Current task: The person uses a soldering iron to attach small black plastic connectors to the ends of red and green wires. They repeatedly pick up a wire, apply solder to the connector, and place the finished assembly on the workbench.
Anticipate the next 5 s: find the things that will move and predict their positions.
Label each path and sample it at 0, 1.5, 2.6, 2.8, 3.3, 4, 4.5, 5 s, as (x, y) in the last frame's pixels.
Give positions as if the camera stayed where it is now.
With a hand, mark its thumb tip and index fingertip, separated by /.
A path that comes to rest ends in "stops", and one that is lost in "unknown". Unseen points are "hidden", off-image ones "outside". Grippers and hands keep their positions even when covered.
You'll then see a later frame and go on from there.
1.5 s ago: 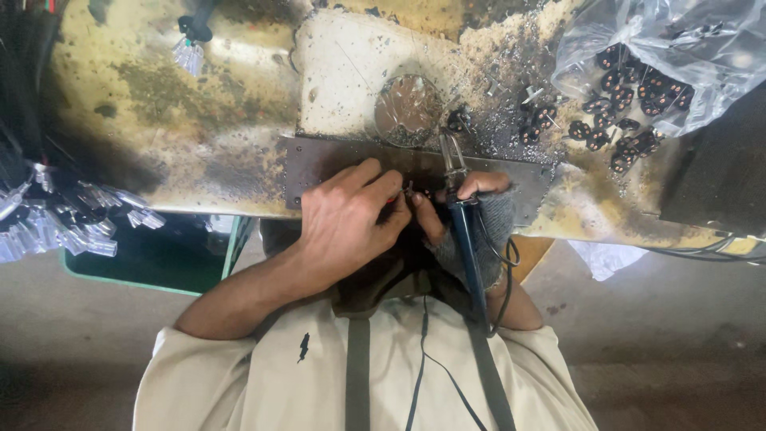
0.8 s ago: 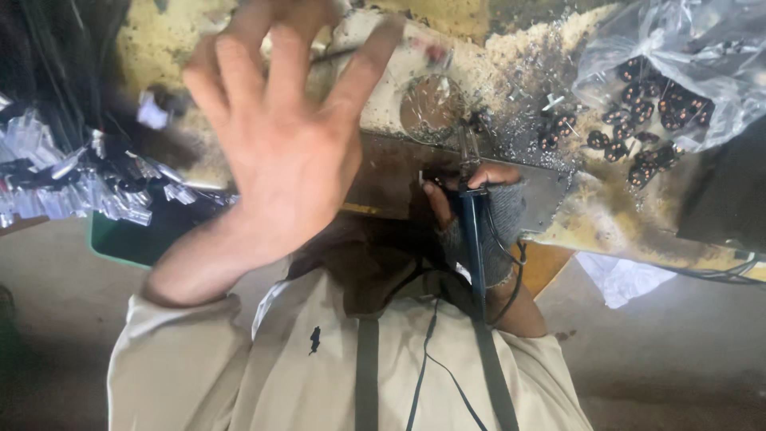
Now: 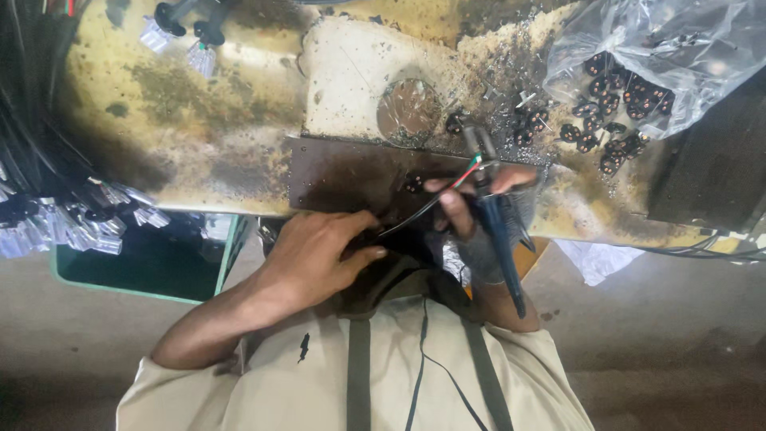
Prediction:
soldering iron with blue handle: (493, 221) (495, 218) (465, 230) (490, 246) (475, 262) (473, 266) (481, 268) (483, 266)
black cable with red and green wires: (413, 217) (399, 202) (401, 192) (403, 194) (406, 193) (409, 191) stops
left hand: (380, 249)/(375, 231) (417, 199)/(417, 186) (414, 193)/(406, 187) stops
right hand: (448, 193)/(492, 183) (447, 190)/(472, 190) (433, 214)/(478, 191) (460, 212)/(485, 203) (459, 229)/(471, 230) (455, 237)/(469, 236) (463, 241)/(480, 243) (468, 227)/(488, 223)

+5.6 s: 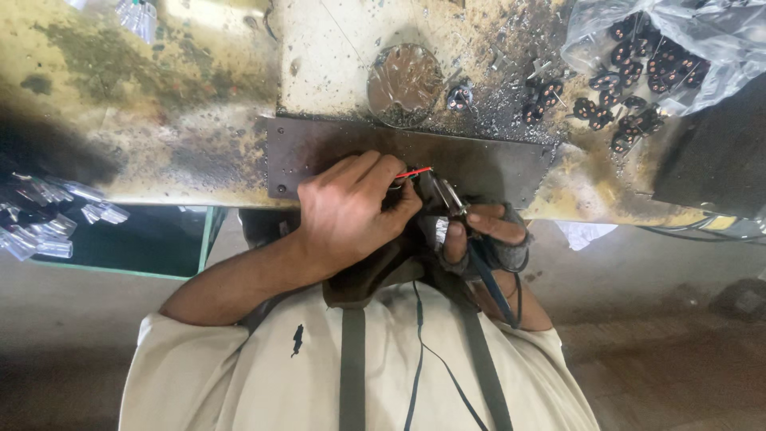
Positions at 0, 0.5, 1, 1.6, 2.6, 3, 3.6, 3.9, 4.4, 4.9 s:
soldering iron with blue handle: (475, 254) (453, 226) (480, 214) (482, 213) (457, 220) (469, 258) (456, 264) (469, 258) (478, 249) (463, 258)
black cable with red and green wires: (402, 176) (401, 174) (414, 180) (396, 124) (392, 182) (385, 188) stops
small round black connector: (412, 174) hidden hidden (415, 142) (400, 173) stops
left hand: (406, 182)/(393, 178) (391, 195)/(391, 174) (411, 184)/(408, 174) (398, 124)/(383, 134) (393, 189)/(388, 180) (399, 185)/(385, 185) stops
right hand: (454, 218)/(477, 214) (405, 186)/(439, 184) (435, 179)/(461, 178) (430, 175)/(482, 173) (406, 200)/(450, 183) (435, 219)/(460, 212) (438, 224)/(458, 224) (447, 216)/(467, 213) (450, 218)/(462, 227) (447, 225)/(461, 224)

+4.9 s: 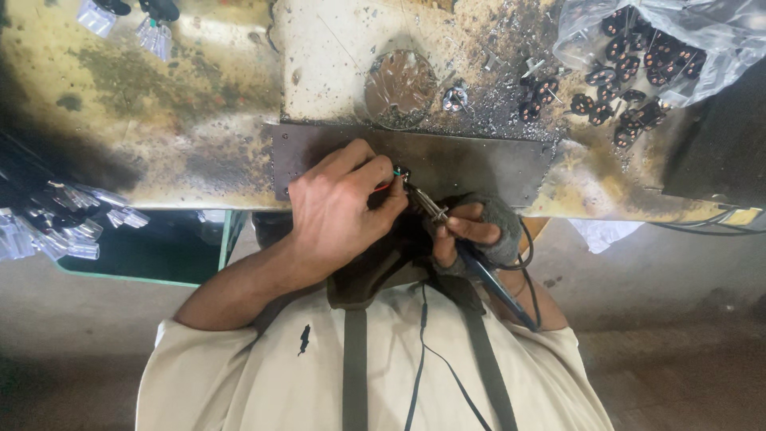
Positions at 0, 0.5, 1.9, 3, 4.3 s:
soldering iron with blue handle: (467, 255) (478, 255) (463, 217) (470, 203) (490, 209)
black cable with red and green wires: (383, 186) (384, 187) (388, 188) (345, 163) (425, 194)
small round black connector: (402, 172) (403, 173) (402, 173) (390, 156) hidden
small round black connector: (455, 98) (455, 98) hidden (440, 162) (419, 157)
left hand: (397, 184)/(383, 184) (398, 184)/(383, 183) (398, 188)/(384, 185) (339, 170)/(331, 142) (418, 211)/(408, 195)
right hand: (450, 223)/(464, 221) (458, 218)/(468, 217) (461, 174)/(463, 162) (419, 166)/(469, 155) (439, 177)/(489, 165)

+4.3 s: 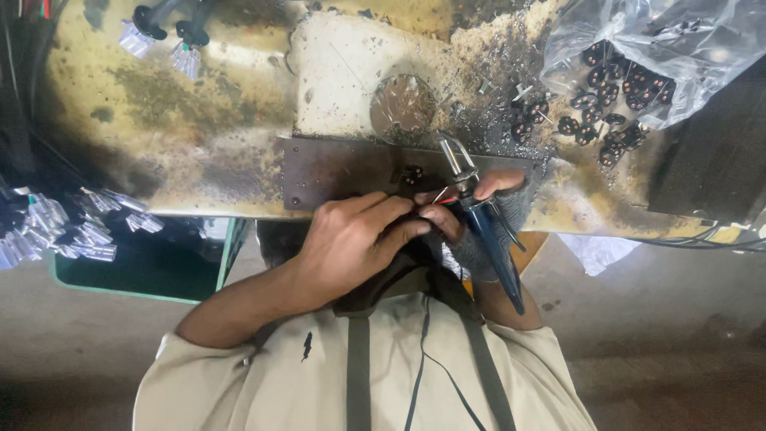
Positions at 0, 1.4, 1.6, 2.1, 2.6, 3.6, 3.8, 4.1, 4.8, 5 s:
soldering iron with blue handle: (481, 225) (483, 217) (489, 214) (488, 218) (492, 217) (461, 236) (479, 239) (464, 266) (468, 268) (491, 264)
black cable with red and green wires: (421, 210) (409, 194) (414, 203) (412, 195) (418, 200) hidden hidden hidden hidden hidden
black cable with red and green wires: (421, 210) (409, 194) (414, 203) (412, 195) (418, 200) (394, 181) (395, 194) stops
left hand: (414, 225)/(405, 210) (413, 198)/(410, 183) (416, 210)/(413, 197) (419, 203)/(415, 190) (419, 208)/(405, 208) (409, 181)/(403, 178) (410, 192)/(406, 189) (411, 196)/(402, 186) stops
right hand: (434, 195)/(480, 185) (436, 182)/(482, 180) (439, 185)/(490, 178) (431, 191)/(453, 188) (439, 188)/(490, 176) (425, 212)/(430, 191) (445, 218)/(481, 197) (442, 238)/(459, 234) (456, 237)/(470, 235) (464, 226)/(479, 221)

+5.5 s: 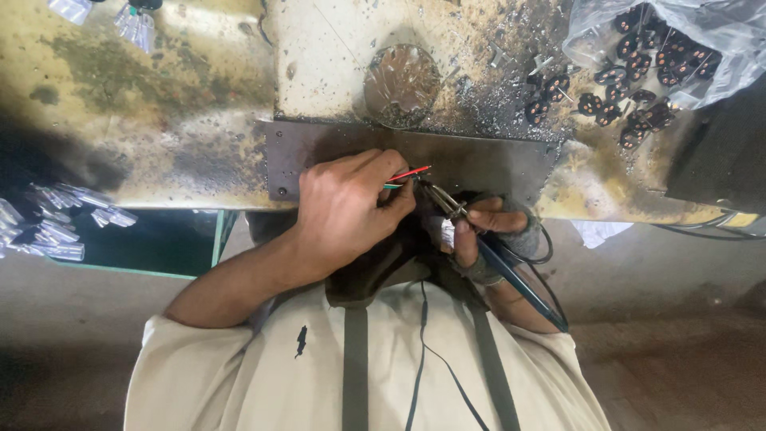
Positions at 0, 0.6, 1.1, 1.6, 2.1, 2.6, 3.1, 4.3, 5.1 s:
soldering iron with blue handle: (491, 254) (477, 258) (449, 245) (483, 223) (479, 218) (479, 207) (478, 213) (466, 233) (474, 253)
black cable with red and green wires: (395, 181) (396, 179) (395, 179) (396, 177) (414, 175) (396, 141) (384, 169) (385, 180) (385, 182)
small round black connector: (416, 176) (416, 176) (418, 176) (420, 176) (421, 168) (422, 159) (434, 189) (409, 182) (399, 173)
left hand: (407, 185)/(393, 180) (408, 184)/(391, 179) (408, 185)/(391, 180) (407, 192)/(393, 176) (409, 184)/(410, 170) (392, 144)/(379, 153) (403, 148)/(387, 156) (398, 182)/(385, 177) (399, 182)/(385, 180)
right hand: (460, 212)/(471, 223) (459, 223)/(473, 227) (431, 221)/(432, 216) (438, 192)/(463, 175) (428, 176)/(443, 174) (426, 172)/(435, 175) (412, 186)/(437, 178) (433, 197)/(467, 179) (448, 212)/(465, 205)

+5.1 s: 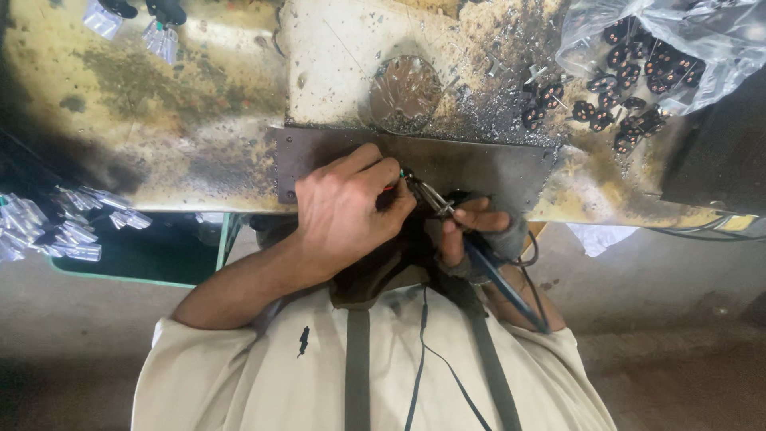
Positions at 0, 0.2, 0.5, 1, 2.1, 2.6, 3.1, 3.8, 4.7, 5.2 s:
soldering iron with blue handle: (476, 255) (475, 256) (493, 253) (467, 259) (523, 225) (513, 198) (498, 181) (491, 203) (474, 201) (486, 217)
black cable with red and green wires: (390, 187) (388, 186) (389, 185) (391, 182) (386, 183) (393, 169) (397, 164) (405, 162) (378, 166) (315, 50)
small round black connector: (406, 175) (405, 174) (406, 175) (405, 174) (400, 173) (412, 160) (412, 154) (419, 150) (414, 148) outside
left hand: (404, 186)/(391, 185) (404, 187)/(389, 185) (402, 185)/(390, 184) (401, 186)/(388, 183) (401, 187)/(384, 185) (401, 173)/(387, 169) (400, 173)/(386, 168) (414, 169)/(398, 162) (386, 190)/(371, 158) (131, 67)/outside
right hand: (450, 216)/(467, 208) (452, 220)/(470, 214) (454, 225)/(469, 220) (448, 218)/(461, 221) (468, 190)/(485, 175) (474, 155)/(515, 145) (465, 161)/(501, 131) (436, 162)/(486, 151) (428, 157)/(475, 152) (448, 156)/(487, 147)

